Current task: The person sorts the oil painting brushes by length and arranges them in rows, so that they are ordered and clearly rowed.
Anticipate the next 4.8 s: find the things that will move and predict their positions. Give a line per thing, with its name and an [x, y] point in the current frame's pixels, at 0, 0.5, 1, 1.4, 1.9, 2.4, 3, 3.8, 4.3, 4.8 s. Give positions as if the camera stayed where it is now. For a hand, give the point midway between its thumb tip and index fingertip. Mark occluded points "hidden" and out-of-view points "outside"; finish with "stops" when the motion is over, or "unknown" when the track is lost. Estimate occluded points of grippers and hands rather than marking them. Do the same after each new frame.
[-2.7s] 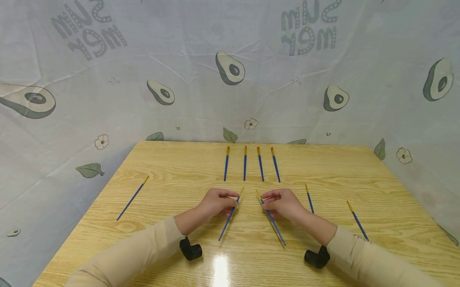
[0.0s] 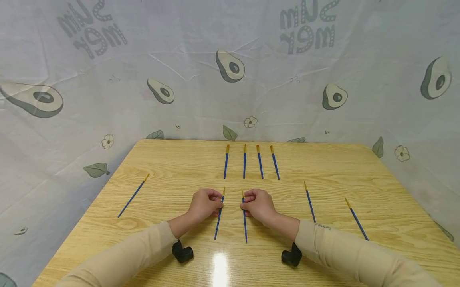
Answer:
left hand: [227, 201] [227, 202] [227, 201] [227, 201] [227, 201] [217, 195] [185, 185] [138, 179] [139, 183] [145, 185]
right hand: [246, 201] [247, 200] [247, 200] [247, 200] [256, 198] [274, 195] [298, 191] [316, 195] [316, 197] [313, 198]

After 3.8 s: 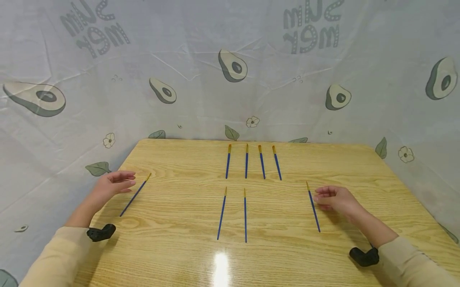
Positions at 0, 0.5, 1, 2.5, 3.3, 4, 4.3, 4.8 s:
thin blue paintbrush: [136, 195] [136, 195] [135, 195] [134, 194] [133, 192] [141, 189] [150, 189] [163, 191]
thin blue paintbrush: [313, 206] [313, 206] [313, 207] [317, 206] [318, 205] [312, 202] [307, 202] [296, 204]
left hand: [140, 178] [141, 183] [147, 185] [147, 186] [146, 184] [151, 179] [160, 179] [174, 181]
right hand: [319, 196] [319, 198] [316, 199] [315, 201] [314, 199] [309, 195] [304, 194] [293, 194]

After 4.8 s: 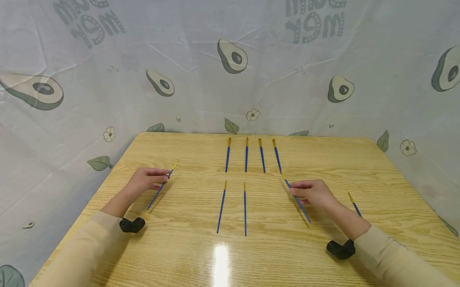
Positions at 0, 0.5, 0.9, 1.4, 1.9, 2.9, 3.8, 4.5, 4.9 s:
thin blue paintbrush: [162, 185] [179, 189] [188, 193] [194, 198] [197, 201] stops
thin blue paintbrush: [296, 198] [281, 197] [274, 198] [272, 201] stops
left hand: [173, 175] [188, 179] [196, 183] [201, 188] [205, 190] stops
right hand: [293, 188] [280, 188] [276, 190] [273, 194] [273, 195] [272, 196] [272, 195] [277, 192] [289, 188]

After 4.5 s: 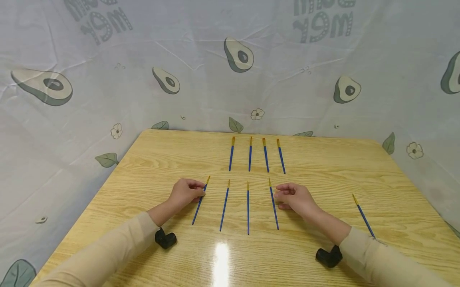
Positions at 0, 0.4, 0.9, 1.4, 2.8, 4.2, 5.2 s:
thin blue paintbrush: [367, 223] [367, 223] [367, 223] [367, 223] [368, 226] [367, 221] [328, 207]
right hand: [280, 191] [292, 188] [316, 187] [349, 190] [362, 208] [357, 204] [321, 190]

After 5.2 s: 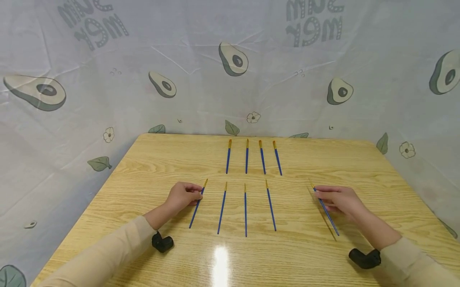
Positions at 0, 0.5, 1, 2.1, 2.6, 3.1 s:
thin blue paintbrush: [324, 207] [309, 205] [297, 208] [294, 209] stops
right hand: [317, 191] [305, 189] [296, 193] [292, 196] stops

